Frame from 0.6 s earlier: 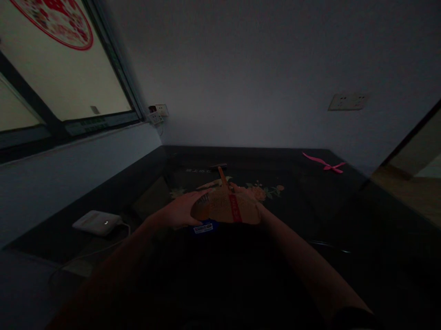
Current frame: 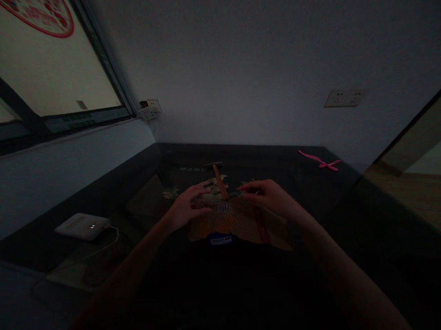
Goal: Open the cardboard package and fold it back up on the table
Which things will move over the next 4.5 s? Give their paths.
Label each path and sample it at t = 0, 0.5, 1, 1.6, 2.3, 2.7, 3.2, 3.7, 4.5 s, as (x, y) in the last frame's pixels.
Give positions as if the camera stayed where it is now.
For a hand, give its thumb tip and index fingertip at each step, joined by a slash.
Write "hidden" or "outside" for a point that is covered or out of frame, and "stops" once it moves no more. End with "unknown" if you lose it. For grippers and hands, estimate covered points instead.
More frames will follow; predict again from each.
left hand: (211, 210)/(212, 193) (212, 207)/(213, 210) (211, 209)/(213, 211) (208, 208)/(212, 212) (179, 191)/(181, 191) (166, 224)/(172, 223) (160, 228)/(169, 217) (164, 226)/(171, 217) (215, 210)/(216, 211)
right hand: (246, 195)/(239, 192) (225, 207)/(222, 210) (225, 202)/(223, 207) (210, 221)/(211, 230) (209, 219)/(208, 229) (163, 260)/(161, 262) (163, 228)/(165, 219) (162, 319)/(162, 313) (223, 208)/(218, 211)

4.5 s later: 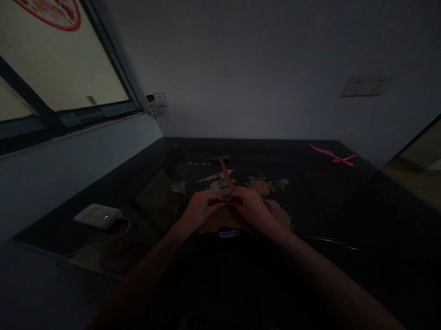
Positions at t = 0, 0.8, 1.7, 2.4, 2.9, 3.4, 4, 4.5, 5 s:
brown cardboard package with red stripes and blue base: (238, 217) (238, 218) (249, 215) (249, 215) (250, 214) (209, 169) (200, 169) stops
left hand: (223, 204)/(224, 204) (208, 189)/(209, 190) (172, 214)/(171, 217) (181, 202)/(182, 194) (237, 236)/(251, 194) (203, 183)/(210, 156) (189, 183)/(195, 158) stops
right hand: (231, 202)/(226, 205) (229, 203)/(229, 206) (177, 217)/(181, 209) (196, 302)/(196, 301) (258, 278)/(244, 279) (256, 279)/(247, 281) (258, 272)/(249, 276) (258, 268)/(249, 270) (258, 264)/(249, 266)

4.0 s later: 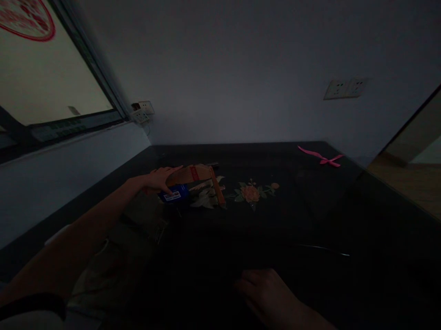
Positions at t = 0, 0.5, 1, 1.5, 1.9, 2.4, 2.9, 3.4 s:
left hand: (174, 194)/(181, 167) (174, 194)/(177, 168) (178, 192)/(180, 170) (177, 188)/(179, 173) (173, 233)/(182, 216) (184, 222)/(192, 210) (182, 220)/(188, 211) (169, 211)/(176, 205)
right hand: (245, 291)/(237, 295) (246, 286)/(237, 288) (247, 281)/(237, 284) (248, 278)/(238, 280) (239, 235)/(222, 228) (219, 208)/(215, 200) (221, 219)/(213, 212) (216, 230)/(205, 215)

